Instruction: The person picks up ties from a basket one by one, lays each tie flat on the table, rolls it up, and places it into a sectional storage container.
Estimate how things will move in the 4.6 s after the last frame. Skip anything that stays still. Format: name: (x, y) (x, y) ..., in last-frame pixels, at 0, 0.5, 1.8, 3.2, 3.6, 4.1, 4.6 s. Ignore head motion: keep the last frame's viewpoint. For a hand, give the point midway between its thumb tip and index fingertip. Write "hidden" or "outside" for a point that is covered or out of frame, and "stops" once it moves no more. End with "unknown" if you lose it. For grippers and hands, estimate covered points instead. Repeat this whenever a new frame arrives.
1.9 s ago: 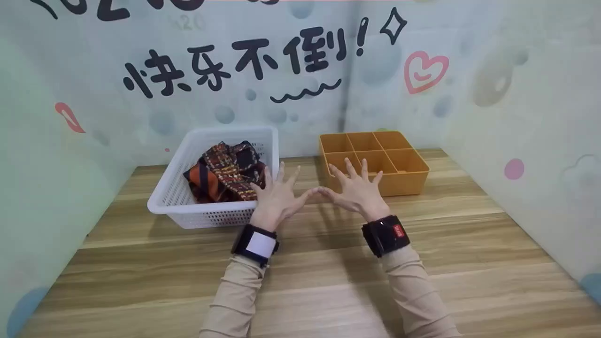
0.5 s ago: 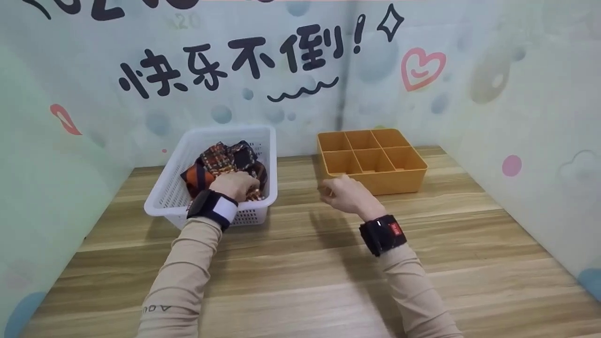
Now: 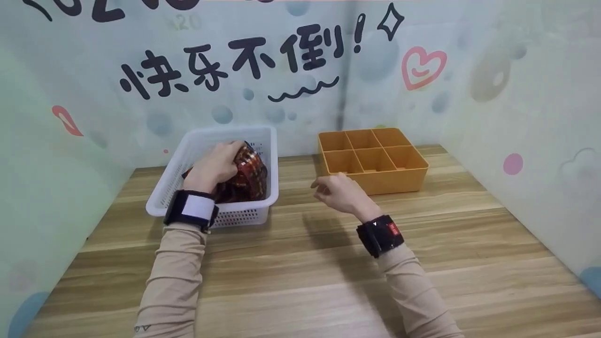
red multicolored plaid tie: (247, 172) (265, 169) (304, 157) (331, 174) (343, 181) (341, 191) (325, 232)
left hand: (237, 150) (260, 143) (271, 177) (255, 177) (245, 199) (249, 207) (222, 241)
right hand: (311, 185) (285, 164) (315, 135) (431, 152) (453, 153) (458, 162) (440, 194)

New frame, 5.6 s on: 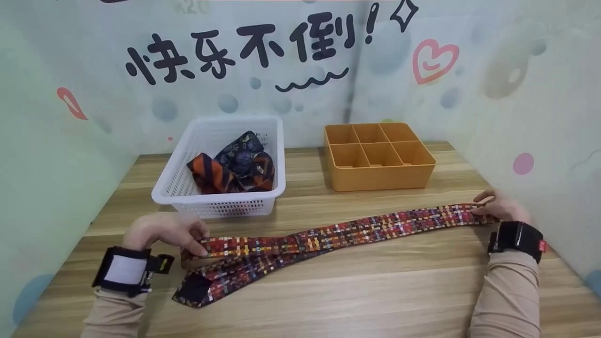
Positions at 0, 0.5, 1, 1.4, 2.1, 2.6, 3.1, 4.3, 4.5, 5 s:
red multicolored plaid tie: (333, 237) (337, 235) (324, 232) (320, 229) (352, 224) (317, 226) (322, 225) stops
left hand: (203, 246) (216, 261) (196, 236) (183, 226) (335, 221) (404, 231) (306, 236) (186, 228) stops
right hand: (471, 202) (484, 197) (471, 206) (476, 203) (471, 205) (473, 207) (479, 208) (482, 207) (479, 205) (467, 210)

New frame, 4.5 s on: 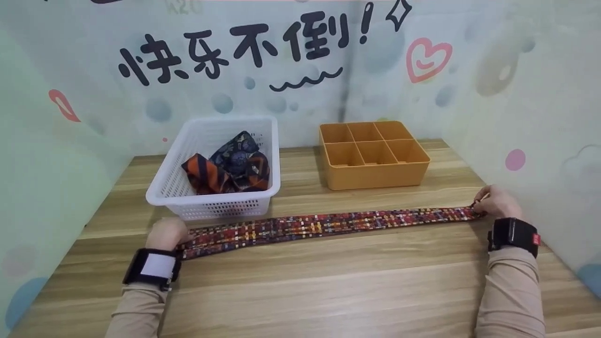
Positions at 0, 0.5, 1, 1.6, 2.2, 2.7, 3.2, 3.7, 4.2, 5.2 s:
red multicolored plaid tie: (321, 224) (319, 225) (318, 225) (314, 226) (312, 226) (309, 226) (309, 226) (306, 227) stops
left hand: (183, 230) (183, 228) (214, 219) (432, 225) (443, 230) (442, 229) (442, 229) (441, 230) (434, 220) (431, 209)
right hand: (473, 202) (461, 207) (474, 199) (464, 200) (463, 203) (455, 202) (453, 204) (440, 203) (437, 205) (432, 204)

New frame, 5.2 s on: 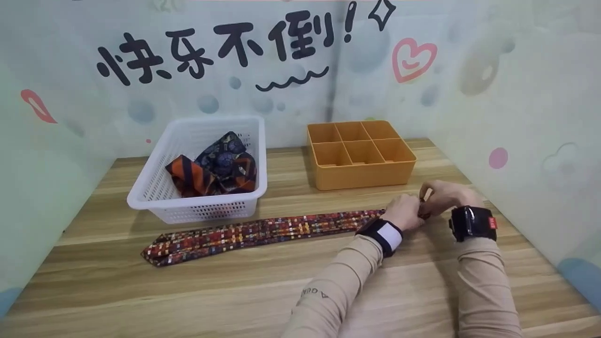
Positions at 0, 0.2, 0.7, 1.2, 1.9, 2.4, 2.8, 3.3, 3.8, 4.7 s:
red multicolored plaid tie: (291, 227) (291, 228) (288, 228) (284, 228) (269, 227) (261, 229) (270, 229) (276, 229) stops
left hand: (418, 206) (415, 203) (401, 206) (396, 207) (333, 228) (322, 227) (354, 216) (384, 212) (378, 217) (374, 211)
right hand: (419, 201) (415, 202) (408, 205) (400, 206) (398, 208) (393, 201) (387, 199) (393, 208) (386, 208) (382, 209)

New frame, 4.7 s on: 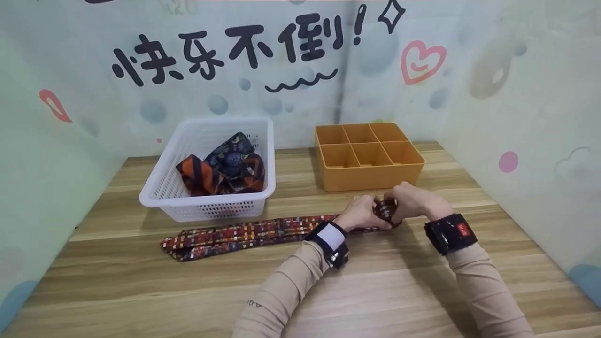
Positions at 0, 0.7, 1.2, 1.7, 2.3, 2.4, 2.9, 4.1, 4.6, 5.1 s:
left hand: (382, 213) (375, 216) (370, 216) (368, 215) (367, 211) (367, 212) (361, 212) (353, 214) (359, 210) (354, 209)
right hand: (389, 211) (385, 213) (379, 212) (375, 210) (376, 211) (376, 212) (370, 212) (365, 213) (365, 210) (364, 208)

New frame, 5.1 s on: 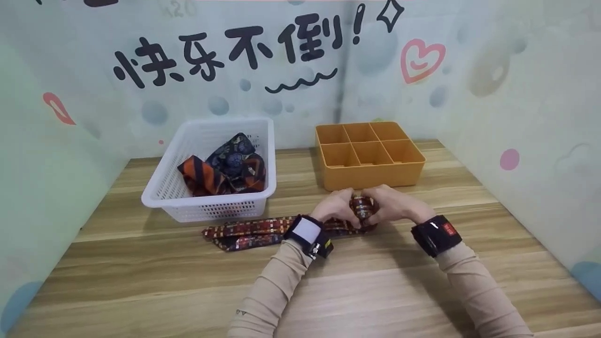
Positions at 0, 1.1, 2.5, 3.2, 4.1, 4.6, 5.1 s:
red multicolored plaid tie: (282, 229) (337, 227) (348, 219) stops
left hand: (354, 208) (349, 208) (344, 213) (342, 212) (347, 210) (343, 213) (356, 210)

